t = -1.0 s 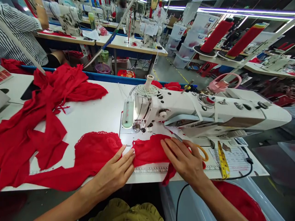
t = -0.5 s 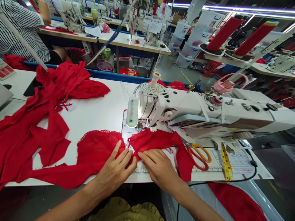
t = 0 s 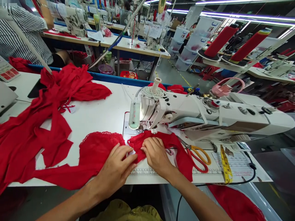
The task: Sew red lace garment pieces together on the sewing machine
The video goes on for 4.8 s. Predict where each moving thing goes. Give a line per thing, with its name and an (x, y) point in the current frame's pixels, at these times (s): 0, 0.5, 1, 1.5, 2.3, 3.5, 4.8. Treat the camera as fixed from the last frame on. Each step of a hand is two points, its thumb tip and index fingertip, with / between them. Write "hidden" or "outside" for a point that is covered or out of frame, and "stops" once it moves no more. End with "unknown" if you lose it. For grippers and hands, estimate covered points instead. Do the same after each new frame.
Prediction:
red lace garment: (129, 150) (132, 149) (134, 149) (137, 149) (152, 162) hidden (134, 170)
left hand: (134, 161)/(138, 155) (145, 148)/(138, 148) (151, 159)/(144, 148) (154, 160)/(146, 150) (155, 161)/(151, 159) unknown
right hand: (144, 145)/(144, 150) (154, 146)/(151, 151) (155, 145)/(153, 150) (156, 155)/(151, 159) (169, 171)/(168, 162) unknown

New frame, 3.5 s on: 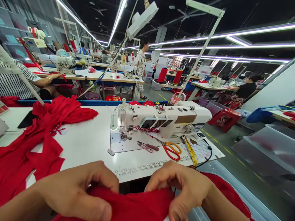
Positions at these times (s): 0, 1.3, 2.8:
red lace garment: (134, 207) (120, 163) (119, 147)
left hand: (111, 220)/(102, 210) (98, 168)/(95, 164) (110, 159)/(118, 155)
right hand: outside/(146, 199) (149, 164)/(142, 158) (130, 149)/(119, 148)

